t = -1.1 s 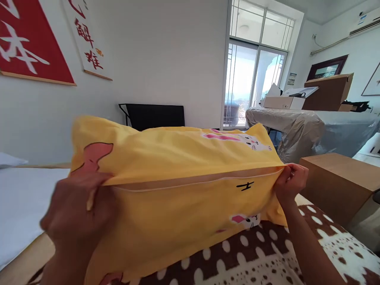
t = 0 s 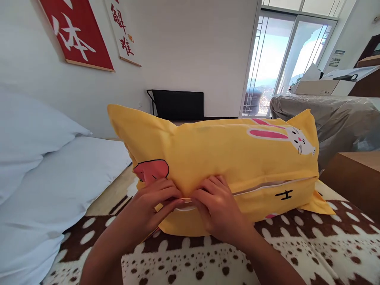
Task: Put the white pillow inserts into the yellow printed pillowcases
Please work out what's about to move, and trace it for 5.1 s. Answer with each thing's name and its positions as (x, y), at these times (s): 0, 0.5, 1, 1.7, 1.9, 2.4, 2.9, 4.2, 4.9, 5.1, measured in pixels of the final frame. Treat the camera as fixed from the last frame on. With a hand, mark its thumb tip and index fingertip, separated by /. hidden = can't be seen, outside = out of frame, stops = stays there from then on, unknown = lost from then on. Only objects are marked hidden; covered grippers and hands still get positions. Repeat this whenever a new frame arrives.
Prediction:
left hand: (180, 201)/(180, 207) (180, 195)/(180, 201) (183, 197)/(184, 202) (184, 194)/(184, 201) (183, 192)/(185, 200) (186, 190)/(189, 192) (182, 185)/(187, 191) (191, 180)/(183, 192) (242, 178)/(248, 176) (247, 178)/(252, 182)
right hand: (198, 199)/(194, 206) (188, 212)/(182, 218) (178, 208)/(182, 214) (188, 201)/(185, 206) (194, 199)/(189, 201) (203, 199)/(197, 202) (204, 193)/(199, 198) (241, 186)/(237, 190) (258, 184)/(251, 188) (268, 191)/(260, 189)

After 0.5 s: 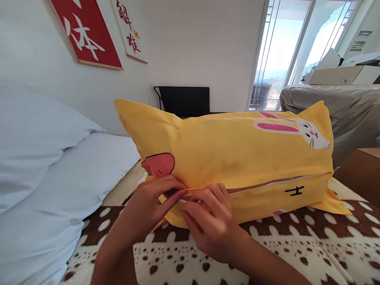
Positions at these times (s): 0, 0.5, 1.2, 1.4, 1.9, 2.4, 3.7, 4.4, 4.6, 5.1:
left hand: (184, 191)/(185, 197) (189, 192)/(189, 197) (188, 190)/(189, 197) (188, 187)/(190, 195) (191, 185)/(194, 187) (187, 181)/(192, 187) (195, 176)/(188, 187) (249, 174)/(255, 173) (253, 174)/(259, 179) (258, 166)/(259, 176)
right hand: (192, 208)/(187, 213) (183, 203)/(187, 209) (193, 196)/(191, 201) (199, 195)/(195, 197) (208, 194)/(202, 197) (209, 189)/(204, 194) (247, 183)/(243, 186) (266, 181)/(258, 185) (276, 188)/(268, 187) (282, 177)/(277, 179)

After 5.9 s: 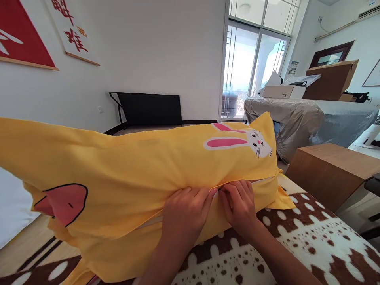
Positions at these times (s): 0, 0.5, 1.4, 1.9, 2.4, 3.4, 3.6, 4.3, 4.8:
left hand: (212, 190)/(203, 206) (209, 190)/(201, 206) (206, 189)/(196, 205) stops
right hand: (225, 192)/(222, 195) (222, 192)/(221, 199) (243, 181)/(243, 187) (254, 176)/(256, 182) (260, 175)/(262, 181) (269, 171)/(269, 176) (269, 170)/(270, 175) (269, 169)/(271, 178) (270, 172)/(271, 179)

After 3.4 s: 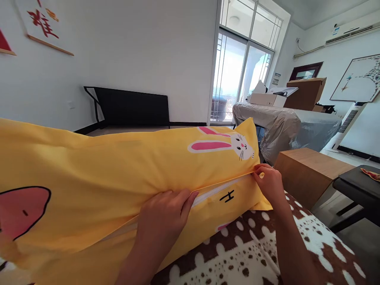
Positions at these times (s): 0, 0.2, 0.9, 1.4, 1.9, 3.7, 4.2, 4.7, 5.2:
pillow in yellow rabbit-print pillowcase: (148, 198) (149, 198) (150, 199) (150, 199) (150, 199) (168, 195) (151, 203) (183, 215) (182, 217)
left hand: (192, 194)/(180, 211) (194, 193)/(181, 210) (193, 194)/(181, 210) (192, 193)/(181, 209) (190, 194)/(180, 208) (101, 187)/(98, 188) unknown
right hand: (255, 173)/(255, 178) (255, 173)/(256, 178) (255, 172)/(257, 180) (256, 175)/(257, 181) (255, 174)/(258, 181) (260, 168)/(262, 175) (279, 165)/(283, 172) (249, 168)/(246, 170) (237, 176)/(234, 178)

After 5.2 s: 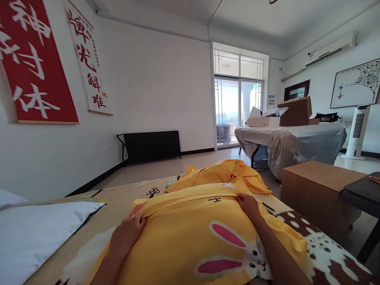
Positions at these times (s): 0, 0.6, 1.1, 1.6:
pillow in yellow rabbit-print pillowcase: (193, 236) (174, 243) (181, 270) (182, 270)
left hand: (142, 215)/(144, 219) (108, 194)/(88, 211) (88, 263)/(78, 278) (91, 262)/(107, 253)
right hand: (238, 196)/(236, 198) (246, 166)/(248, 170) (243, 206)/(247, 212) (246, 212)/(245, 213)

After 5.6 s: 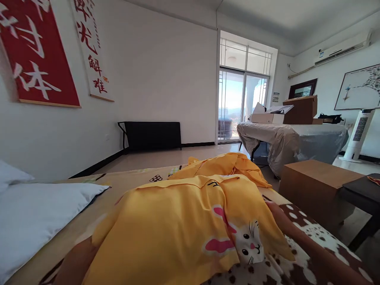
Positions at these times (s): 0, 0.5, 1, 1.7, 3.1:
pillow in yellow rabbit-print pillowcase: (184, 226) (189, 246) (190, 243) (190, 243) (191, 252)
right hand: (258, 209)/(256, 216) (291, 232)/(290, 241) (254, 193)/(253, 196) (236, 194)/(234, 187) (247, 200)/(242, 205)

